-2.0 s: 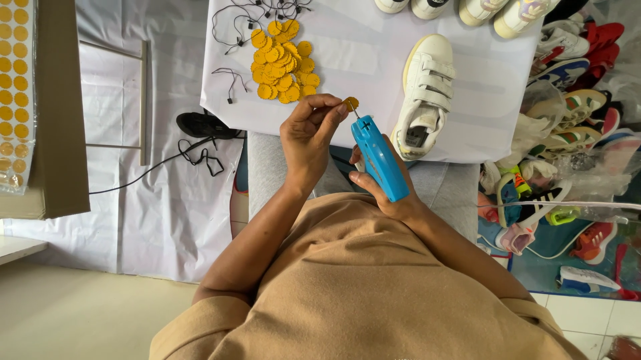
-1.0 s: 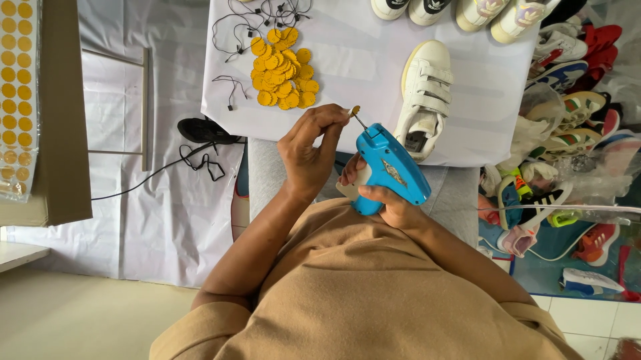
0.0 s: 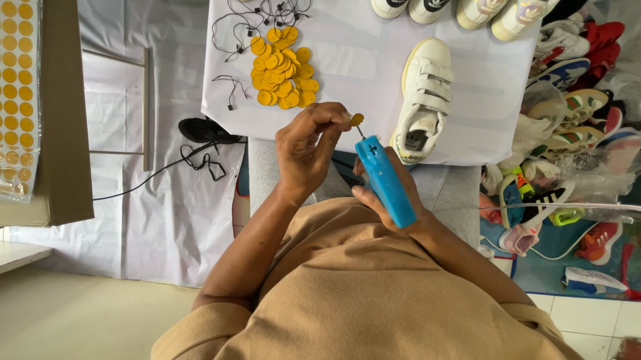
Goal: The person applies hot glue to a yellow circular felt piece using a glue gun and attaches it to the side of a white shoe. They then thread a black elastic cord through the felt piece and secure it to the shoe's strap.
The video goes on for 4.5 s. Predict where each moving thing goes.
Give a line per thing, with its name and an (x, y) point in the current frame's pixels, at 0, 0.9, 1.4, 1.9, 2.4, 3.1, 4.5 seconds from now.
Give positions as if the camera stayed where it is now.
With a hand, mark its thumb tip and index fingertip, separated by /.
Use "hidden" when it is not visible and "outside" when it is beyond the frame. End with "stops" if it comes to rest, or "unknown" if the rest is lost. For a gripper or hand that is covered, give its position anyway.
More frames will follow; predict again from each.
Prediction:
blue tagging gun: (385, 182) (382, 192) (406, 189) (393, 193) (386, 196) (387, 199) (380, 208)
yellow round tag: (357, 119) (353, 123) (356, 126) (362, 129) (364, 128) (365, 129) (365, 141)
left hand: (343, 121)/(346, 119) (343, 123)/(346, 116) (348, 127)/(348, 119) (355, 130)/(353, 123) (354, 127)/(353, 122) (353, 126)/(356, 124) (353, 135)/(356, 137)
right hand: (361, 191)/(361, 174) (356, 200)/(367, 142) (366, 208)/(381, 128) (357, 217)/(374, 124) (354, 213)/(375, 125) (354, 214)/(376, 130) (353, 228)/(383, 127)

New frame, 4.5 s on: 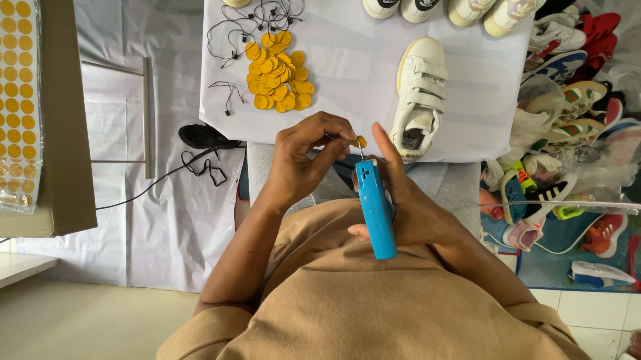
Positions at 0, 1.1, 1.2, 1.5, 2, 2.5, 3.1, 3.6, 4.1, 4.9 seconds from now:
blue tagging gun: (375, 209) (378, 195) (379, 195) (382, 194) (377, 204) (484, 103) (473, 110) stops
yellow round tag: (360, 142) (374, 141) (374, 141) (379, 142) (355, 119) (343, 113) (352, 119) (362, 131) stops
left hand: (347, 136)/(350, 139) (357, 138)/(367, 143) (359, 138)/(368, 141) (365, 138)/(373, 139) (341, 119)/(346, 116) (336, 118)/(336, 109) (343, 119)/(345, 113) (350, 125)/(356, 128) (357, 130)/(360, 128) (356, 132)/(356, 127)
right hand: (351, 229)/(377, 127) (349, 217)/(378, 125) (349, 218)/(379, 124) (351, 216)/(393, 116) (351, 233)/(382, 124) (465, 125)/(525, 74) (428, 109)/(431, 89) (370, 132)/(366, 136) (367, 132)/(366, 135) (373, 131)/(370, 133)

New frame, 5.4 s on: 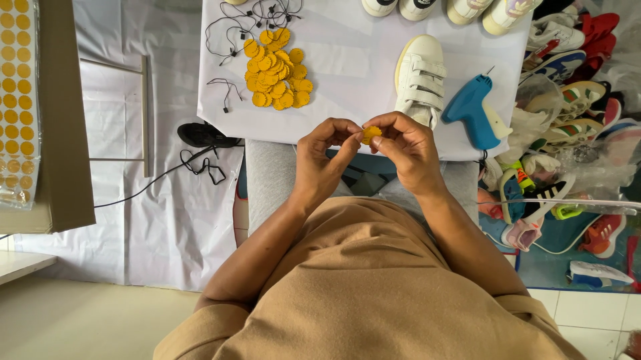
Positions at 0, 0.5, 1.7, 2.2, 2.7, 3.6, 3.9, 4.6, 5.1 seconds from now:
yellow round tag: (372, 135) (372, 134) (372, 147) (368, 139) (359, 141) (344, 120) (341, 119) (335, 120) (335, 120)
left hand: (361, 136)/(360, 133) (361, 136)/(360, 133) (366, 143)/(368, 143) (357, 137)/(359, 136) (354, 135)/(358, 131) (327, 132)/(328, 131) (321, 133)/(324, 144) (312, 130)/(312, 134) (295, 129)/(299, 132)
right hand: (372, 139)/(367, 127) (374, 139)/(372, 131) (372, 141)/(379, 145) (373, 137)/(370, 132) (365, 138)/(369, 134) (356, 115)/(357, 112) (352, 117)/(351, 112) (356, 123)/(355, 121) (353, 127)/(354, 125)

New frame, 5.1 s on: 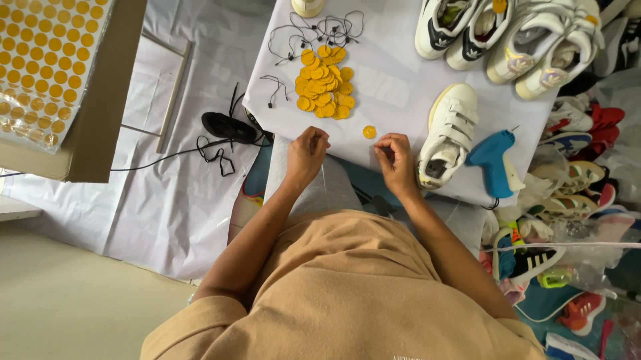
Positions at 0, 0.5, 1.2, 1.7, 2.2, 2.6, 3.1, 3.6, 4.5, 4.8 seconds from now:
thin black cord: (275, 86) (275, 86) (325, 131) (376, 176) (380, 174) (390, 166) (387, 166) (382, 167) (417, 152) (429, 128)
left hand: (324, 138)/(326, 141) (272, 103)/(267, 105) (349, 146)/(350, 140) (357, 185)/(357, 179) (366, 175)/(370, 165) (389, 176)/(384, 165) (372, 173)/(374, 168) (366, 170)/(372, 162) (378, 136)/(375, 140) (401, 69)/(405, 50)
right hand: (376, 149)/(377, 147) (374, 149)/(374, 147) (366, 156)/(349, 158) (409, 154)/(393, 146) (402, 164)/(388, 158) (388, 169)/(378, 163) (390, 170)/(380, 162) (378, 175)/(378, 167) (411, 158)/(407, 155) (419, 137)/(415, 133)

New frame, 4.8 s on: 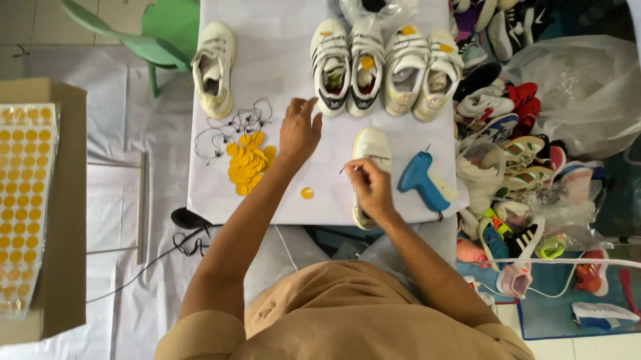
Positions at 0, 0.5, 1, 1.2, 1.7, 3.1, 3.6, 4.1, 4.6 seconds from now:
yellow round tag: (306, 193) (306, 193) (306, 193) (306, 193) (306, 193) (336, 211) (338, 213) (337, 213) hidden
thin black cord: (343, 170) (342, 175) (340, 174) (340, 174) (345, 169) (343, 212) (341, 213) (341, 212) (335, 210)
left hand: (318, 116)/(315, 101) (326, 68)/(324, 68) (313, 75)/(311, 78) (305, 102)/(311, 91) (298, 191)/(293, 178) (333, 215)/(337, 205) (337, 217)/(338, 205) (334, 214)/(336, 206) (330, 214)/(331, 207)
right hand: (350, 171)/(346, 168) (346, 175)/(344, 175) (344, 175)/(342, 173) (345, 176)/(342, 173) (349, 170)/(346, 169) (346, 213)/(348, 214) (341, 211)/(344, 212) (337, 216)/(339, 209) (337, 211)/(336, 208)

